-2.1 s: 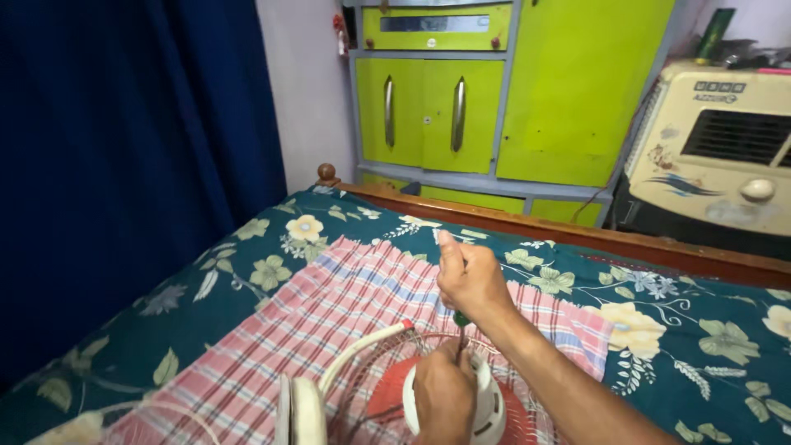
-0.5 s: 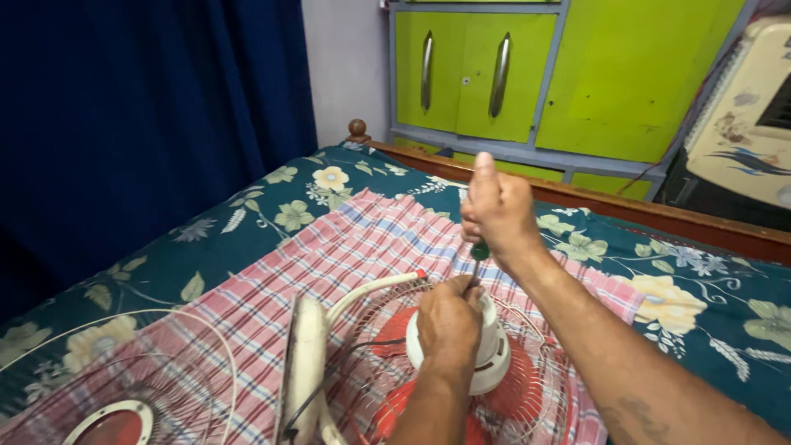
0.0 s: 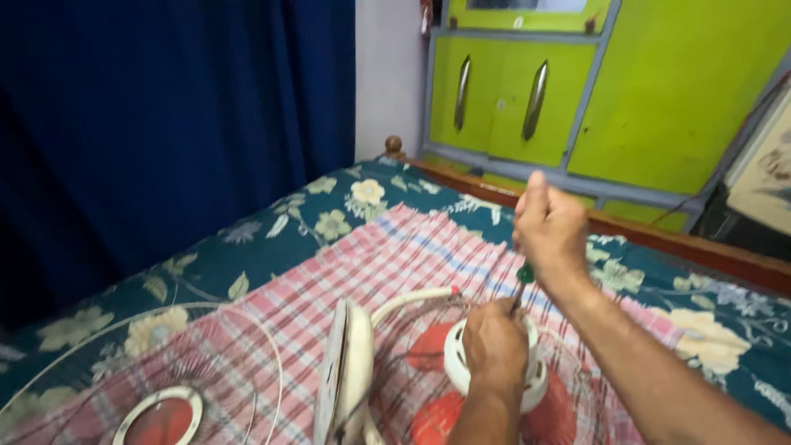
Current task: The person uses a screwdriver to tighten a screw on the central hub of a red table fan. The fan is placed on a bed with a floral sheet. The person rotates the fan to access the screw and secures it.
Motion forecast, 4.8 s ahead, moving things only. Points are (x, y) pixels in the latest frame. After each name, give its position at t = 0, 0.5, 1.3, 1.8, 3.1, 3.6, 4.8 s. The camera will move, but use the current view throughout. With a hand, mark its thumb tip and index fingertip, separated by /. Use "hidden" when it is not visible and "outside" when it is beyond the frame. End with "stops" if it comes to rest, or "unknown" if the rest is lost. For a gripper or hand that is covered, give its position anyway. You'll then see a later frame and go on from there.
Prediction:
left hand: (517, 311)/(515, 303) (516, 310)/(512, 296) (516, 311)/(512, 298) (514, 309)/(512, 297) (514, 309)/(513, 302) (515, 310)/(513, 302) (513, 360)/(494, 336)
right hand: (535, 177)/(521, 215) (538, 178)/(526, 218) (518, 180)/(510, 221) (536, 179)/(529, 222) (539, 210)/(523, 222) (555, 191)/(536, 235) (549, 187)/(537, 231)

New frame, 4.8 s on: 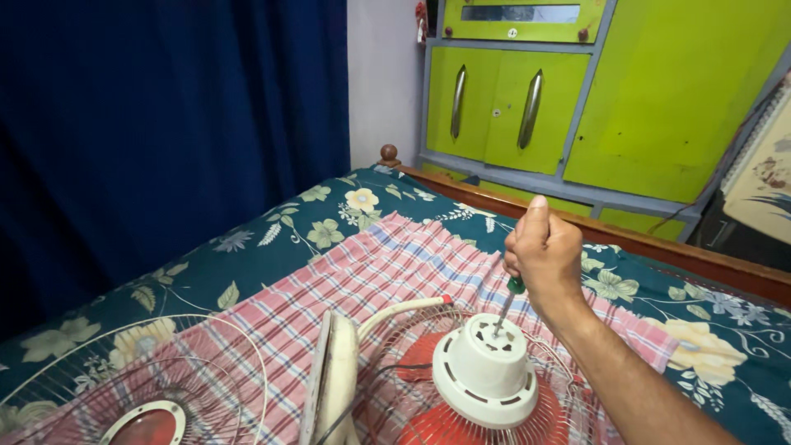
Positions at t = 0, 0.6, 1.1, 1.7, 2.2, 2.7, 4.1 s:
left hand: (500, 372)/(482, 348) (489, 358)/(467, 322) (501, 327)/(495, 316) (500, 324)/(495, 314) (500, 323)/(502, 308) (503, 316)/(499, 308) (506, 364)/(483, 297)
right hand: (535, 200)/(524, 243) (535, 203)/(523, 243) (528, 193)/(522, 233) (535, 197)/(520, 225) (521, 196)/(508, 223) (527, 204)/(517, 227) (542, 214)/(535, 237)

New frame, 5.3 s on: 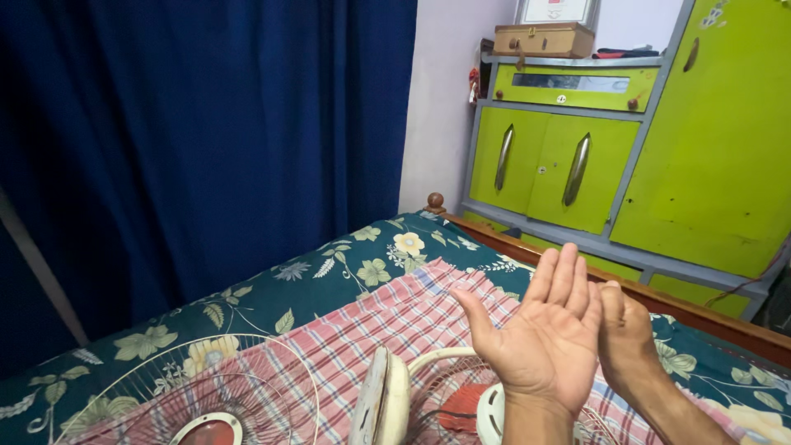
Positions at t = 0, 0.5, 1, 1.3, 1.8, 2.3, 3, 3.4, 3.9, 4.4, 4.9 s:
green-handled screwdriver: hidden (582, 344) (574, 350) (570, 353) (564, 351) (564, 355) (565, 360) (569, 362) (557, 357) (569, 377) (570, 372)
red and white table fan: (499, 420) (499, 420) (499, 420) (499, 420) (539, 435) (520, 408) outside outside outside (559, 435) (576, 422)
left hand: (449, 294)/(559, 249) (450, 298)/(543, 265) (448, 320)/(529, 300) (459, 332)/(529, 318) (555, 377)/(543, 350) (552, 414)/(550, 391) (548, 383)/(546, 371) (550, 388)/(547, 372) (548, 398)/(547, 377) (559, 409)/(552, 385) (555, 384)/(555, 378)
right hand: (611, 284)/(582, 301) (604, 282)/(585, 307) (596, 281)/(582, 313) (589, 280)/(575, 311) (572, 274)/(562, 307) (554, 292)/(546, 329) (566, 286)/(562, 319) (565, 284)/(560, 317) (552, 280)/(555, 313) (537, 287)/(536, 319) (540, 286)/(536, 314)

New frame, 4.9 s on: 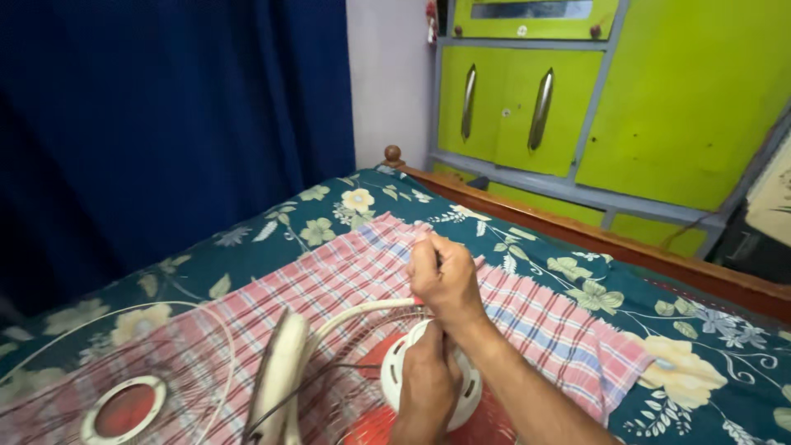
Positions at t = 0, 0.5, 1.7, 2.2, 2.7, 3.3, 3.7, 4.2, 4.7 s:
green-handled screwdriver: (441, 328) (441, 323) (446, 300) (444, 302) (446, 302) (445, 301) (445, 302) (437, 303) (443, 302)
red and white table fan: (428, 383) (412, 407) (429, 410) (428, 412) (430, 412) (426, 407) (429, 409) (425, 410) (422, 408)
left hand: (448, 335)/(450, 329) (450, 354)/(450, 348) (442, 339)/(441, 336) (444, 338)/(445, 339) (442, 338)/(442, 337) (441, 341)/(438, 338) (443, 340)/(441, 338) (440, 335)/(439, 330) (440, 335)/(435, 339)
right hand: (419, 239)/(415, 270) (434, 258)/(437, 288) (434, 249)/(432, 240) (421, 259)/(429, 250) (430, 254)/(432, 250) (429, 261)/(433, 249) (433, 267)/(431, 247) (437, 256)/(426, 239) (438, 258)/(449, 238)

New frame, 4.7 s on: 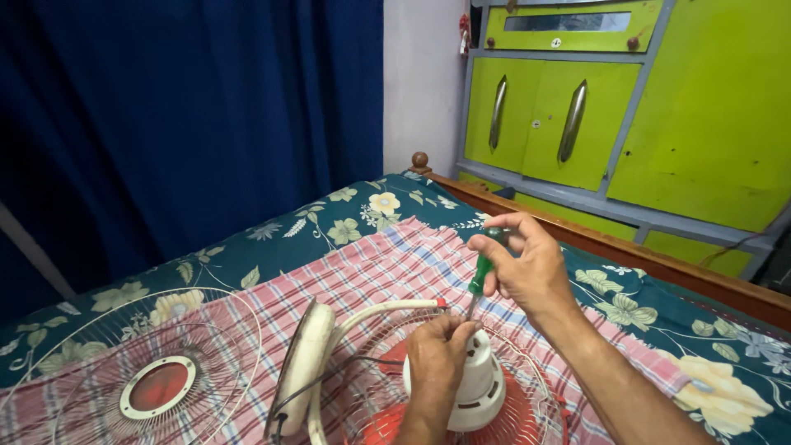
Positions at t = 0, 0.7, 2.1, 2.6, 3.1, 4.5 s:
green-handled screwdriver: (477, 284) (459, 283) (468, 277) stops
left hand: (472, 323)/(466, 327) (466, 315)/(466, 305) (464, 322)/(457, 316) stops
right hand: (474, 241)/(485, 226) (446, 245)/(440, 228) (454, 238)/(454, 225) (457, 233)/(457, 221) (456, 234)/(458, 221) (464, 233)/(462, 221)

